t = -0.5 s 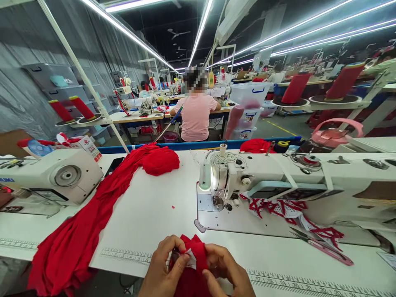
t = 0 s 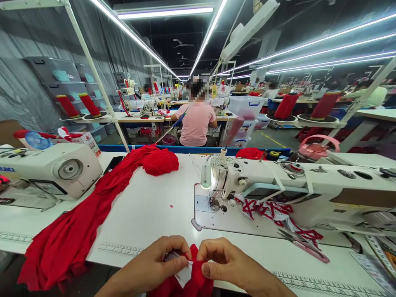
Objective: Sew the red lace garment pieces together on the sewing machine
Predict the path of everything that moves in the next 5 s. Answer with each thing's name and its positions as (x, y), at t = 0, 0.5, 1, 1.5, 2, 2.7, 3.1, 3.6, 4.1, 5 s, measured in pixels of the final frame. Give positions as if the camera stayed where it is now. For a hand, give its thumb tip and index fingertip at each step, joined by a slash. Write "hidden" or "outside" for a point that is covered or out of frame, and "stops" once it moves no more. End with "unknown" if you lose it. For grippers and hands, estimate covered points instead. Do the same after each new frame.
red lace bra piece with white center panel: (191, 279) (199, 283) (157, 272) (187, 229) (193, 231) (176, 210) (192, 226) (190, 225) (163, 239) (173, 208)
left hand: (193, 257)/(188, 266) (203, 270)/(193, 273) unknown
right hand: (201, 270)/(201, 272) (207, 273)/(213, 276) (156, 253)/(158, 251) (202, 225)/(207, 227) (213, 231)/(209, 227) (215, 224)/(210, 219) (215, 224)/(211, 223) (205, 213)/(209, 223) (179, 232)/(188, 234) (213, 223)/(210, 220)

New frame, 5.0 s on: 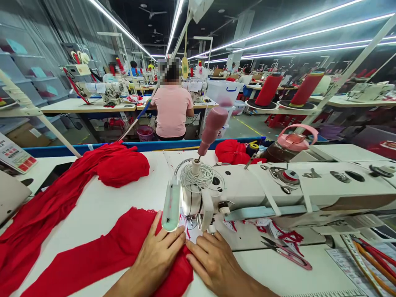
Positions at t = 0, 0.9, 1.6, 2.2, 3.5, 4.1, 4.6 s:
red lace bra piece with white center panel: (133, 243) (140, 234) (137, 235) (138, 233) (150, 239) (142, 225) (140, 224)
left hand: (177, 241)/(187, 237) (178, 235)/(192, 225) (172, 234)/(188, 224) (175, 230)/(188, 224) (190, 242)/(192, 248) (200, 268)/(191, 231) (191, 255)/(190, 230)
right hand: (189, 252)/(186, 247) (194, 240)/(187, 233) (197, 239)/(189, 229) (200, 237)/(191, 233) (202, 238)/(199, 245) (197, 243)/(198, 251) (200, 248)/(197, 251)

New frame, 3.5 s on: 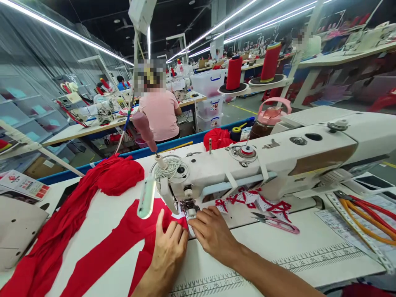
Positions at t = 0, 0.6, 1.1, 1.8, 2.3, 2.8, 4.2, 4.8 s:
red lace bra piece with white center panel: (145, 233) (138, 223) (137, 222) (137, 215) (138, 214) (137, 213) outside (182, 280)
left hand: (180, 229)/(185, 234) (189, 249)/(182, 221) (183, 240)/(181, 220) (180, 231)/(182, 216) (169, 229)/(182, 217) unknown
right hand: (193, 225)/(191, 231) (189, 229)/(192, 236) (192, 233)/(190, 237) (192, 226)/(189, 230) (193, 226)/(193, 233) (194, 224)/(191, 229) outside (244, 290)/(221, 280)

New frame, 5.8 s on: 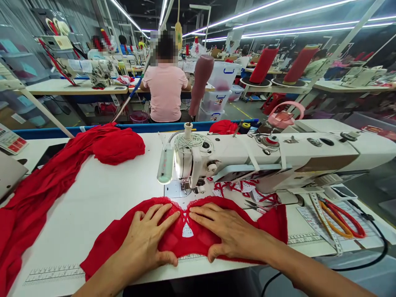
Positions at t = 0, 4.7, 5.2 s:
red lace bra piece with white center panel: (187, 233) (174, 229) (168, 231)
left hand: (182, 263)/(178, 212) (94, 269)/(117, 249) (160, 232)/(166, 216)
right hand: (204, 258)/(189, 216) (306, 250)/(292, 233) (174, 237)/(161, 228)

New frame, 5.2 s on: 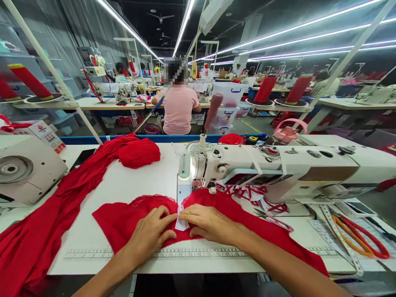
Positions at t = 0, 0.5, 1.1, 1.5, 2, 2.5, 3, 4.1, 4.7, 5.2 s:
red lace bra piece with white center panel: (182, 228) (183, 225) (183, 226) (184, 226) (184, 225) (184, 227) (183, 227) (189, 224) (189, 230) (190, 230)
left hand: (174, 229)/(179, 215) (170, 239)/(180, 208) (169, 250)/(180, 209) (168, 249)/(180, 208) (166, 247)/(180, 208) (168, 249)/(180, 208) (169, 250)/(181, 209) (200, 238)/(201, 245) (203, 239)/(197, 237) (205, 238)/(195, 237)
right hand: (187, 233)/(177, 224) (194, 242)/(181, 211) (200, 250)/(183, 209) (200, 249)/(183, 209) (202, 250)/(182, 207) (205, 253)/(181, 208) (205, 253)/(181, 209) (221, 235)/(211, 234) (231, 265)/(208, 256) (233, 267)/(224, 255)

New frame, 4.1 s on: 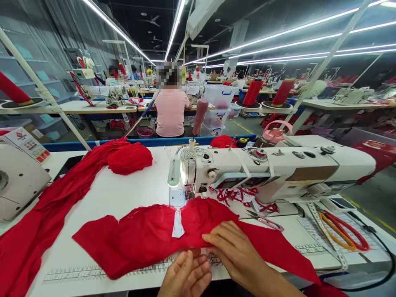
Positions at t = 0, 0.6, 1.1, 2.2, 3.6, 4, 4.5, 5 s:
red lace bra piece with white center panel: (181, 233) (181, 238) (182, 239) outside (188, 236) stops
left hand: (192, 247)/(194, 254) (196, 247)/(190, 245) (197, 246)/(187, 245) unknown
right hand: (213, 242)/(203, 241) (223, 275)/(200, 267) (225, 277)/(216, 263) (259, 281)/(260, 277) (198, 260)/(184, 220) (202, 256)/(183, 218) (207, 260)/(184, 219) (209, 263)/(184, 219)

